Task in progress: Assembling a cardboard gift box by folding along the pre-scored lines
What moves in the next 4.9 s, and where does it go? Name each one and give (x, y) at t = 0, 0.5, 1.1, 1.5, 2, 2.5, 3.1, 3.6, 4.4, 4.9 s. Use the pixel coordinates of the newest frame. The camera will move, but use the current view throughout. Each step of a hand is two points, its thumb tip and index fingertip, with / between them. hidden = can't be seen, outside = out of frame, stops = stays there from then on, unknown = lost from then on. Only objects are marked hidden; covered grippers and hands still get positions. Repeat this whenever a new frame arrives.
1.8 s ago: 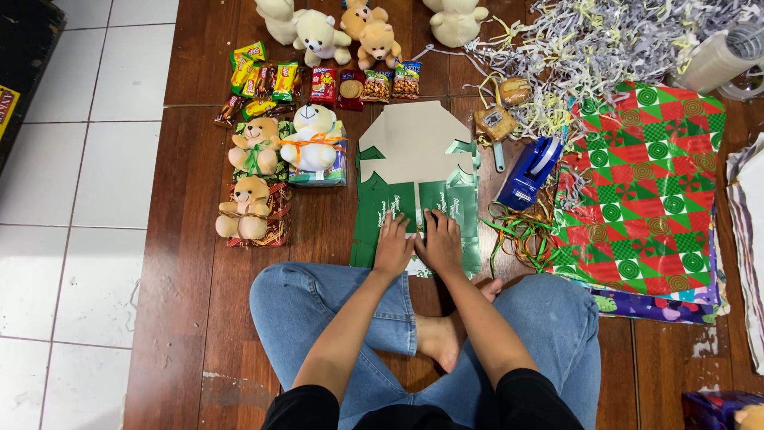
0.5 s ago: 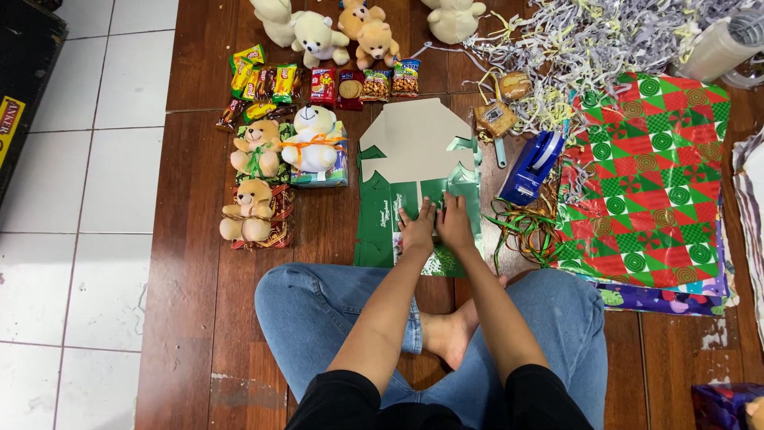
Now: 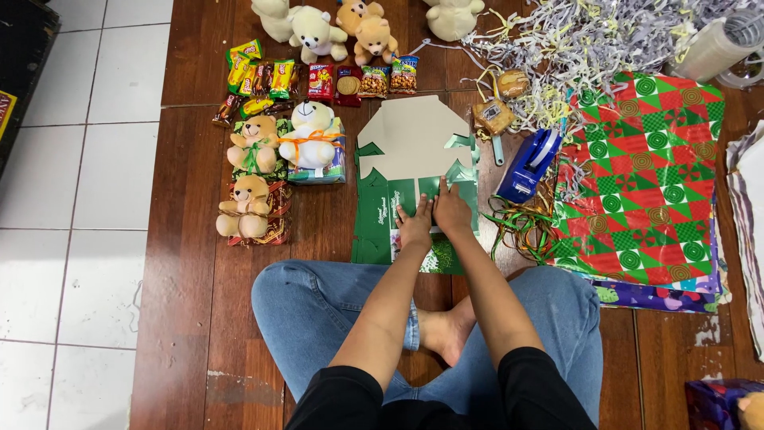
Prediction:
left hand: (419, 237)/(429, 201) (415, 239)/(430, 203) (419, 234)/(436, 202) (426, 219)/(432, 195) (429, 214)/(432, 195) (424, 215)/(430, 195) (423, 227)/(435, 200) (424, 226)/(436, 201) (426, 214)/(426, 204) (426, 217)/(431, 193)
right hand: (436, 197)/(444, 178) (445, 213)/(447, 197) (443, 223)/(443, 191) (434, 210)/(441, 193) (433, 209)/(441, 201) (438, 208)/(442, 196) (442, 224)/(446, 219) (443, 238)/(448, 230) (433, 206)/(423, 187) (439, 230)/(426, 199)

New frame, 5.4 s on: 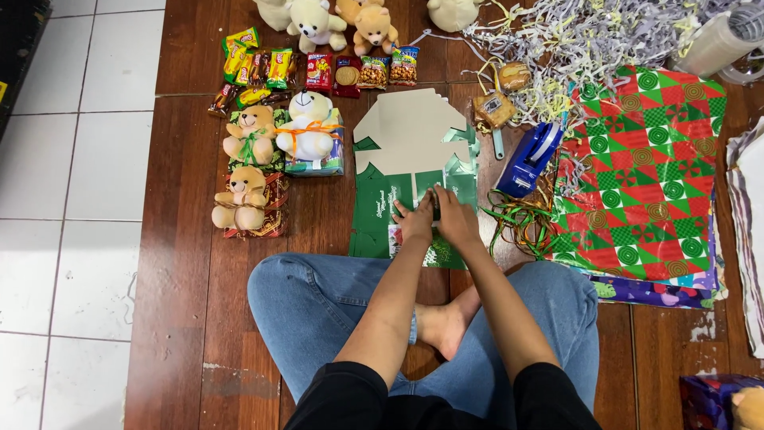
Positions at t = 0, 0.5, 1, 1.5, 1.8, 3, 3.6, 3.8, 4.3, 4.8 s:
green die-cut cardboard gift box: (412, 160) (414, 160) (415, 161) (416, 161) (414, 161) (419, 173) stops
left hand: (426, 208)/(430, 187) (431, 203)/(431, 187) (425, 219)/(438, 194) (421, 223)/(435, 196) (415, 230)/(430, 202) (401, 214)/(397, 195) (400, 232)/(398, 213) (397, 242)/(399, 218) (405, 249)/(405, 248) (402, 216)/(399, 198)
right hand: (447, 218)/(434, 186) (447, 199)/(439, 173) (444, 233)/(447, 215) (443, 227)/(443, 221) (431, 218)/(432, 205) (411, 224)/(407, 202) stops

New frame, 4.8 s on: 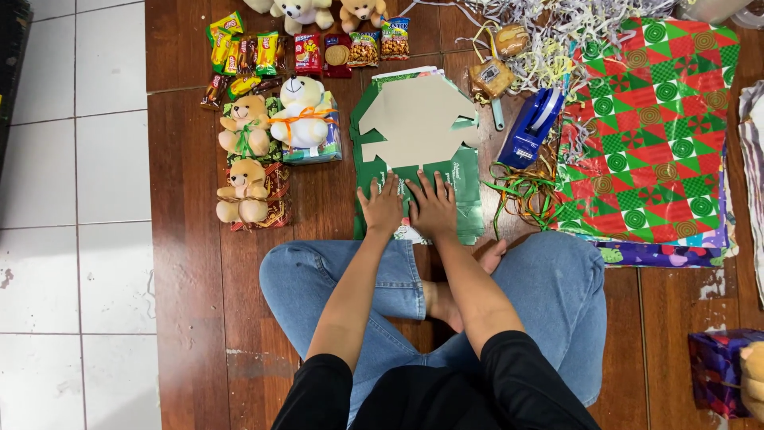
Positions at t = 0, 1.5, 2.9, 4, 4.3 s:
left hand: (399, 195)/(395, 177) (421, 215)/(414, 194) (414, 203)/(430, 166) (414, 201)/(431, 162) (419, 191)/(432, 160)
right hand: (409, 202)/(405, 180) (430, 184)/(443, 150) (435, 176)/(456, 145) (444, 164)/(443, 143) (433, 160)/(437, 134)

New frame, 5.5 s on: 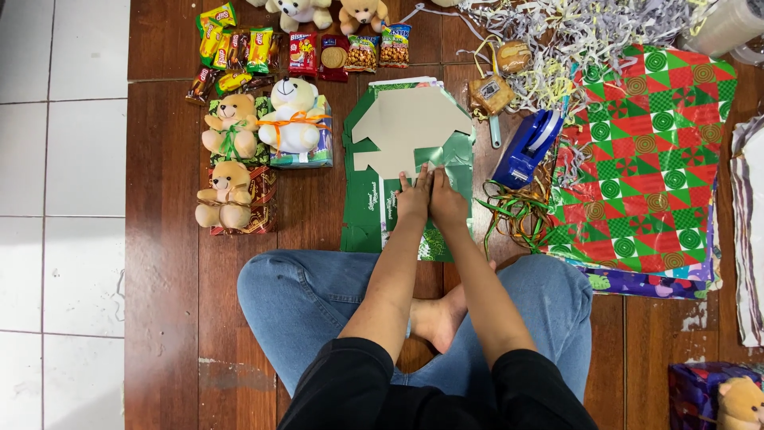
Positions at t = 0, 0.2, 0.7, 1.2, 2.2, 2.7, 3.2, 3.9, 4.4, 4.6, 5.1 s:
left hand: (418, 199)/(431, 172) (417, 198)/(431, 173) (416, 201)/(430, 173) (412, 206)/(430, 172) (411, 214)/(418, 172) (379, 191)/(377, 168) (370, 172)/(352, 159) (367, 163)/(367, 151) (419, 194)/(408, 172) (413, 191)/(405, 171) (403, 180)/(392, 157)
right hand: (430, 187)/(437, 170) (428, 180)/(436, 172) (436, 186)/(434, 158) (443, 178)/(438, 150) (416, 191)/(419, 168) (406, 196)/(413, 169) (406, 193)/(412, 168) (407, 194)/(413, 169) (418, 195)/(413, 167) (413, 192)/(411, 169) (408, 194)/(412, 168)

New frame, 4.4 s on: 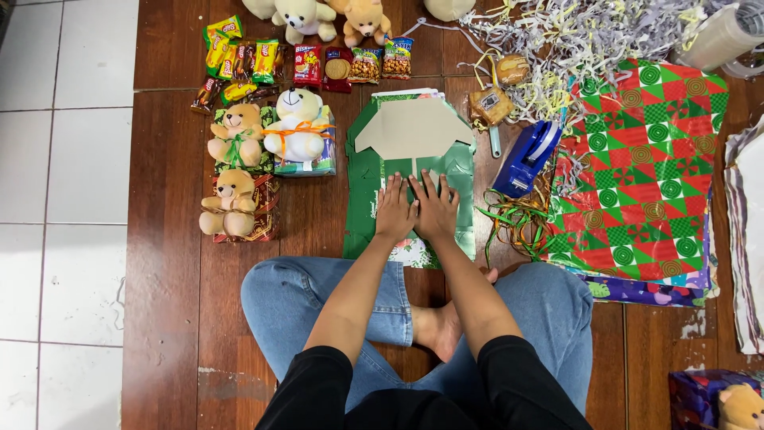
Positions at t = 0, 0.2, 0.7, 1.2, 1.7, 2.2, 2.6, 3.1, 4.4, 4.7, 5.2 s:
left hand: (417, 202)/(406, 181) (411, 199)/(404, 180) (401, 188)/(390, 165) (407, 199)/(390, 175) (396, 186)/(392, 172) (396, 185)/(387, 168) (396, 191)/(388, 184) (396, 183)/(388, 168) (401, 200)/(396, 183) (389, 178)/(377, 175) (376, 176)/(378, 172)
right hand: (416, 203)/(411, 176) (411, 200)/(409, 177) (406, 202)/(410, 176) (407, 202)/(411, 176) (407, 203)/(411, 176) (408, 202)/(411, 176) (408, 202)/(412, 176) (408, 203)/(412, 176) (411, 201)/(415, 175) (430, 192)/(444, 165) (476, 188)/(471, 178)

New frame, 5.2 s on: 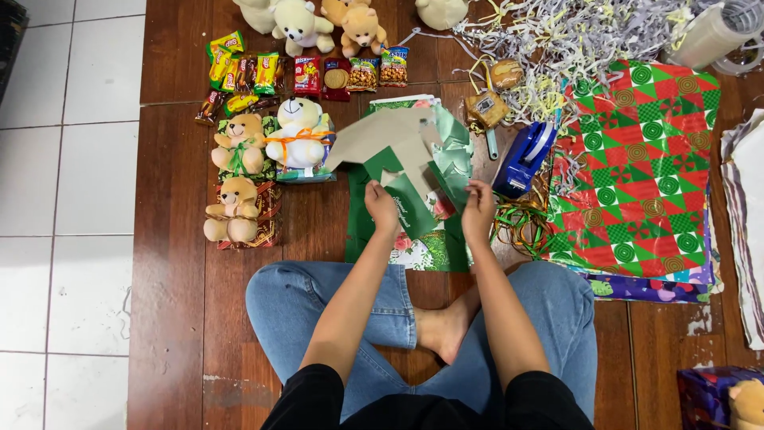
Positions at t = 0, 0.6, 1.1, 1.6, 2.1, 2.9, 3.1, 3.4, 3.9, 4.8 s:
green die-cut cardboard gift box: (402, 166) (406, 203) (408, 205) (409, 203) (403, 181) (410, 172) stops
left hand: (376, 184)/(377, 180) (440, 259)/(441, 254) (374, 222)/(349, 207) (359, 215)/(351, 210) (367, 219)/(359, 211) (400, 232)/(393, 210) (405, 239)/(402, 205) (407, 241)/(426, 203) stops
right hand: (473, 191)/(467, 182) (471, 191)/(479, 185) (486, 187)/(486, 181) (492, 183)/(492, 176) (457, 202)/(463, 190) (410, 230)/(428, 202) (409, 231)/(428, 202) (426, 230)/(427, 202) (435, 206)/(441, 185) (435, 222)/(432, 194)

